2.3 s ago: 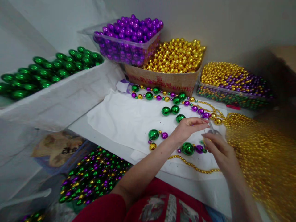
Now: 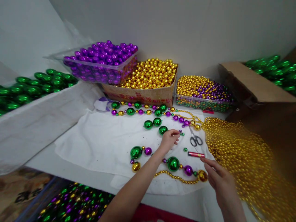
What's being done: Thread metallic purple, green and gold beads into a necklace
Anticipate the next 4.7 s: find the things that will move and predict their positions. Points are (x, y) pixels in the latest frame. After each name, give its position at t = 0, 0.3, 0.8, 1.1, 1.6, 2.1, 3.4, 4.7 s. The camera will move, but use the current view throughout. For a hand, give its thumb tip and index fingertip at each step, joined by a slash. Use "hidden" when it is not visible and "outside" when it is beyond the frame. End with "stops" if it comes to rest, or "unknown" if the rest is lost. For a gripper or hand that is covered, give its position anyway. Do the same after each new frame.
purple, green and gold bead necklace strand: (173, 163) (173, 164) (172, 165) (171, 165) (172, 168) stops
large green metallic bead: (163, 130) (163, 130) (163, 130) (163, 130) (163, 130) (163, 130) (159, 134) (141, 124)
long beading needle: (193, 148) (183, 148) (181, 149) (180, 150) (186, 150) (182, 147) hidden hidden
small purple bead: (180, 131) (170, 133) (167, 134) (170, 136) (186, 152) (186, 157) hidden (206, 178)
left hand: (179, 136)/(180, 134) (169, 133)/(169, 133) (167, 134)/(166, 133) (171, 137)/(169, 133) (185, 146)/(183, 146) (184, 146)/(181, 146) (153, 129)/(160, 131) (135, 122)/(145, 122)
right hand: (204, 165)/(202, 160) (199, 168)/(195, 162) (195, 170)/(191, 163) (191, 167)/(189, 161) (189, 158)/(188, 151) (187, 158)/(186, 158) (191, 168)/(188, 160) (211, 165)/(208, 156)

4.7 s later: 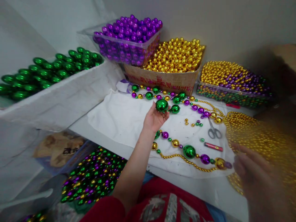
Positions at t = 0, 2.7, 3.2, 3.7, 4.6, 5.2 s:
large green metallic bead: (161, 106) (180, 123) (182, 125) stops
long beading needle: hidden (193, 135) (197, 132) (195, 129) (194, 130) (192, 128)
left hand: (156, 103)/(166, 104) (175, 120)/(178, 121) (176, 120)/(184, 124) (178, 120)/(186, 124) stops
right hand: (238, 154)/(233, 146) (209, 148)/(208, 147) (209, 141)/(206, 136) (205, 137)/(200, 133) (203, 140)/(197, 134) (198, 136)/(193, 131)

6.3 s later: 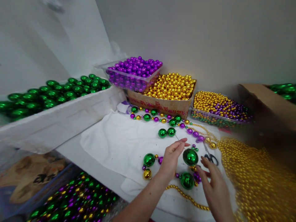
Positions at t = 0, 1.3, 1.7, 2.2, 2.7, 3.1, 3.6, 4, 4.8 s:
purple, green and gold bead necklace strand: (186, 180) (171, 162) (161, 163) (168, 157) (163, 153) (159, 152) (163, 164) stops
large green metallic bead: (190, 157) hidden (211, 180) (206, 178) (200, 182) (196, 177) (198, 180) stops
long beading needle: (179, 140) hidden hidden (235, 143) (233, 149) (231, 154) (231, 159) (226, 159) (224, 157)
small purple bead: hidden hidden (197, 176) (198, 176) (194, 176) (192, 176) (189, 176) stops
small purple bead: (194, 146) (194, 146) (194, 146) (194, 146) (194, 146) (194, 146) (194, 143) (194, 140) (185, 149)
left hand: (184, 144)/(190, 145) (152, 155)/(155, 158) (145, 152)/(148, 153) (205, 188)/(208, 165) (207, 197)/(210, 178) (205, 177)/(205, 165) (195, 144)/(198, 145) (194, 142)/(198, 141) (186, 146)/(185, 149)

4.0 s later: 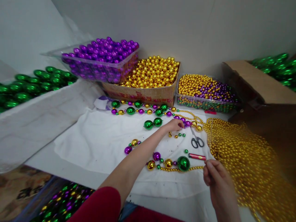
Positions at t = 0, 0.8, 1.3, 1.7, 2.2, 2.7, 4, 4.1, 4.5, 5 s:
long beading needle: (208, 143) (206, 142) (212, 136) (184, 151) (179, 157) (180, 159) (181, 153) (180, 148) (189, 148) (198, 152)
small purple bead: (181, 128) (170, 139) (169, 143) (169, 139) (165, 137) (165, 138) (169, 136) (169, 132) (176, 132) (186, 136)
left hand: (180, 130)/(184, 129) (170, 136)/(171, 139) (171, 140)/(172, 140) (168, 138)/(171, 138) (163, 136)/(164, 137) (163, 137)/(165, 138) (167, 136)/(169, 137) (168, 132)/(169, 133) (175, 130)/(176, 132) (185, 134)/(185, 136)
right hand: (208, 163)/(207, 166) (207, 161)/(206, 161) (211, 162)/(211, 161) (194, 168)/(192, 164) (192, 177)/(189, 173) (192, 179)/(188, 173) (192, 172)/(189, 167) (193, 168)/(190, 162) (199, 168)/(197, 163) (207, 170)/(206, 165)

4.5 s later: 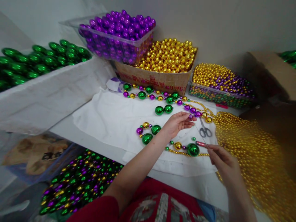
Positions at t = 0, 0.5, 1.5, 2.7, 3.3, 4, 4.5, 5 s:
long beading needle: (200, 133) (207, 138) (202, 131) (218, 130) (217, 130) (217, 130) (217, 130) (221, 126)
small purple bead: (191, 117) (198, 122) (192, 116) (185, 129) stops
left hand: (190, 115)/(190, 117) (198, 120)/(198, 122) (192, 115)/(192, 117) (188, 150)/(190, 144) (186, 149)/(186, 147) (180, 142)/(186, 137) (179, 136)/(183, 133) (202, 161)/(203, 146)
right hand: (209, 151)/(206, 147) (214, 155)/(212, 151) (209, 148)/(207, 144) (221, 149)/(219, 146) (221, 148)/(220, 147) (219, 148)/(219, 146) (220, 148)/(219, 146) (219, 145)/(219, 142)

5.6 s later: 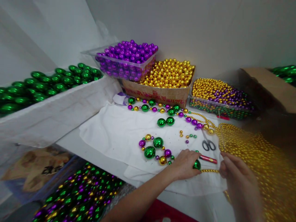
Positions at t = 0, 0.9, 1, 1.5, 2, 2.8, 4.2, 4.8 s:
long beading needle: (220, 133) (226, 137) (226, 137) (222, 144) (223, 142) (222, 144) (222, 142) (223, 141)
left hand: (202, 174)/(203, 158) (175, 142)/(178, 139) (174, 141)/(177, 139) (187, 146)/(192, 143) (175, 137)/(179, 135) (186, 144)/(188, 143) (186, 146)/(189, 143) (188, 148)/(189, 145)
right hand: (225, 160)/(224, 156) (227, 158)/(226, 155) (227, 159)/(226, 156) (224, 165)/(221, 161) (224, 163)/(222, 160) (222, 164)/(220, 161) (225, 163)/(224, 161) (227, 164)/(226, 160)

